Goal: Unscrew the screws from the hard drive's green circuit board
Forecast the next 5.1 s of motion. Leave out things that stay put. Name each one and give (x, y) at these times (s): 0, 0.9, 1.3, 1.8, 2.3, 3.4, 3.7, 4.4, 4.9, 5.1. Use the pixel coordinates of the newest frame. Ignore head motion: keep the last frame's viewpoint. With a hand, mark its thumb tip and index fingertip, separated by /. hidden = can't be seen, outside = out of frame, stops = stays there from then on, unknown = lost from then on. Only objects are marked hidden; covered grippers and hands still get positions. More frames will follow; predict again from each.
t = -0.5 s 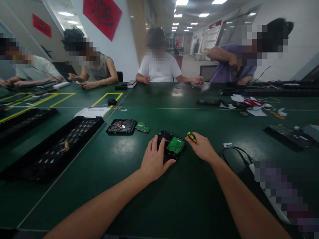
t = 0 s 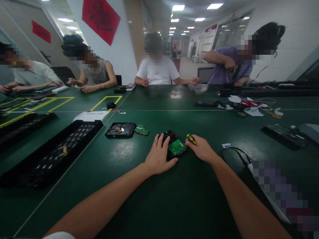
yellow and black screwdriver: (193, 141) (194, 141) (194, 141) (194, 141) (194, 141) (195, 141) (195, 140) (199, 134) (202, 128) (201, 129)
left hand: (176, 159)/(170, 136) (177, 155)/(181, 143) stops

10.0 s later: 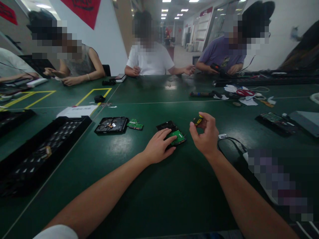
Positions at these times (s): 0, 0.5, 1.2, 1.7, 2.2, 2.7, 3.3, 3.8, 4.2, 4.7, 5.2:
black hard drive with green circuit board: (171, 133) (172, 132) (171, 133) (172, 134) (171, 136) (172, 138) (174, 142) stops
left hand: (174, 148)/(177, 137) (174, 148)/(177, 137) (174, 148)/(177, 137) (177, 148)/(177, 136) (177, 155)/(177, 137) stops
right hand: (192, 124)/(200, 113) (192, 124)/(200, 113) (190, 125)/(192, 114) (191, 124)/(194, 111) (188, 124)/(193, 112) (190, 124)/(196, 112) (191, 123)/(193, 112) (191, 123)/(195, 113) (191, 124)/(197, 109) (192, 123)/(196, 110) (192, 123)/(195, 111)

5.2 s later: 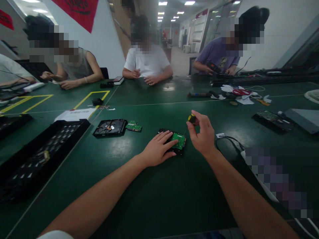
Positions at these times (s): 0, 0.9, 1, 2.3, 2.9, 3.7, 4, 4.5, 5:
right hand: (190, 123)/(192, 111) (190, 123)/(194, 110) (187, 124)/(192, 112) (189, 123)/(193, 111) (188, 124)/(193, 112) (190, 112)/(189, 112) (188, 107)/(189, 112) (180, 111)/(184, 111) (180, 111)/(185, 112)

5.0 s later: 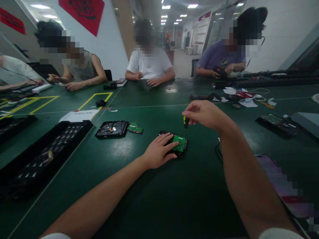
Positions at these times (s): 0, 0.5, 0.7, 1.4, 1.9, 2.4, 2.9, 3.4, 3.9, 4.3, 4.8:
left hand: (176, 157)/(179, 142) (177, 152)/(178, 139) (177, 151)/(178, 138) (177, 148)/(177, 137) stops
right hand: (180, 114)/(186, 115) (187, 113)/(186, 114) (185, 110)/(184, 112) (181, 109)/(183, 112) (182, 106)/(182, 109) (183, 105)/(186, 108) (182, 107)/(183, 110) (182, 107)/(184, 110) (182, 107)/(181, 111) (180, 110)/(187, 111) (181, 107)/(182, 111)

